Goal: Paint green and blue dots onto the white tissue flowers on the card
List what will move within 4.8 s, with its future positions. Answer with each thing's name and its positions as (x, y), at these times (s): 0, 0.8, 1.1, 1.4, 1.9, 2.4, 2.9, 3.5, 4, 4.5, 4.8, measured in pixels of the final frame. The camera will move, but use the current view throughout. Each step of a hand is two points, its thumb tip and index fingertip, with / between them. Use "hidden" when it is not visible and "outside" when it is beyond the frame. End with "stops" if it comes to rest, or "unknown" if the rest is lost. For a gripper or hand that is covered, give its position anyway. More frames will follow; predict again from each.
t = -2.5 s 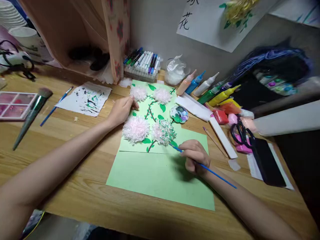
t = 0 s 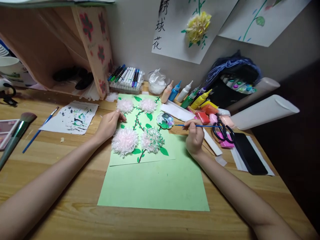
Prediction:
thin blue paintbrush: (194, 125) (190, 125) (192, 132) (191, 164) (184, 167) (182, 165) (185, 168) (186, 170) (183, 166) (189, 171) (196, 129)
right hand: (192, 123)/(184, 126) (184, 122)/(178, 125) (191, 130)/(183, 131) (178, 160)/(169, 159) (171, 160)/(163, 159) (170, 160)/(163, 159) (172, 161)/(163, 161) (172, 161)/(163, 162) (172, 159)/(163, 161) (175, 165)/(165, 164) (190, 126)/(183, 127)

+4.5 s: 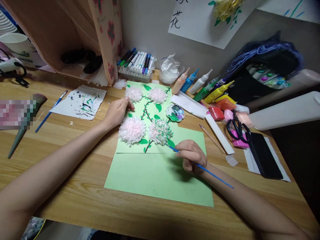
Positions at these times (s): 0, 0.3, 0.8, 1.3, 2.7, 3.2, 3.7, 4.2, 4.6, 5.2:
thin blue paintbrush: (201, 167) (210, 123) (205, 119) (203, 117) stops
right hand: (184, 159)/(173, 156) (204, 120)/(195, 120) (198, 116)/(190, 118) (199, 114)/(190, 118) (203, 114)/(193, 119) (202, 114)/(192, 119) (198, 115)/(189, 119) stops

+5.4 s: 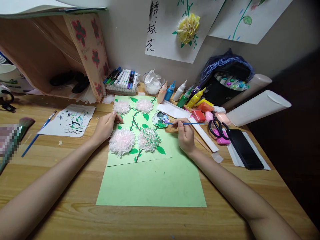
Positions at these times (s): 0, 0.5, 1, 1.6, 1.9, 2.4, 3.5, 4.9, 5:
thin blue paintbrush: (185, 123) (182, 124) (184, 124) (184, 124) (184, 123) (185, 122) (187, 141) (188, 147) (187, 148)
right hand: (179, 122)/(172, 125) (177, 122)/(171, 126) (179, 122)/(172, 126) (179, 122)/(174, 125) (179, 122)/(173, 125) (182, 119)/(178, 121) (181, 139)/(179, 144) (180, 145)/(174, 149) (178, 146)/(173, 151)

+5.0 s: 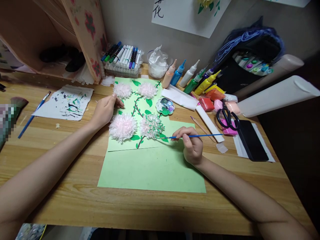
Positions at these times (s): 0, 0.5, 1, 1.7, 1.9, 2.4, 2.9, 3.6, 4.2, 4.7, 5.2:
thin blue paintbrush: (193, 136) (195, 135) (188, 127) (189, 127) (188, 127) (190, 128) (194, 129) (194, 115) (195, 114) (196, 111) (152, 102)
right hand: (183, 134)/(177, 139) (187, 132)/(180, 137) (182, 124)/(178, 129) (184, 124)/(180, 130) (182, 124)/(177, 130) (185, 126)/(180, 131) (189, 126)/(184, 132) (190, 113)/(182, 115) (191, 112)/(184, 114) (198, 105)/(187, 111) (143, 104)/(144, 115)

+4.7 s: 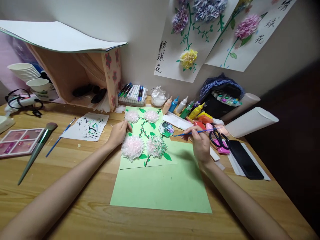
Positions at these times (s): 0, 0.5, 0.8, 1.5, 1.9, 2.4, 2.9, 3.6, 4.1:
thin blue paintbrush: (191, 133) (159, 127) (159, 131) (156, 133) (156, 132) (174, 115) (173, 115) (172, 114) (170, 116)
right hand: (191, 129)/(184, 133) (152, 128)/(152, 136) (152, 132)/(152, 139) (151, 134)/(151, 139) (150, 134)/(150, 139) (170, 113)/(169, 122) (168, 116)/(171, 126) (163, 117)/(164, 130) (160, 119)/(161, 130)

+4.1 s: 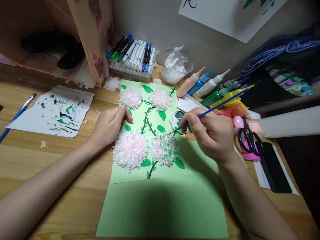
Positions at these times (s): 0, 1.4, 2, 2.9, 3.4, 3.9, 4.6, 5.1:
thin blue paintbrush: (210, 111) (201, 105) (216, 110) (190, 115) (198, 111) (199, 106) (197, 121) (192, 121)
right hand: (187, 115)/(180, 132) (191, 104)/(194, 118) (200, 112)/(192, 131) (179, 119)/(179, 131) (186, 114)/(184, 128) (189, 106)/(191, 119) (182, 124)/(176, 140) (175, 127)/(172, 141)

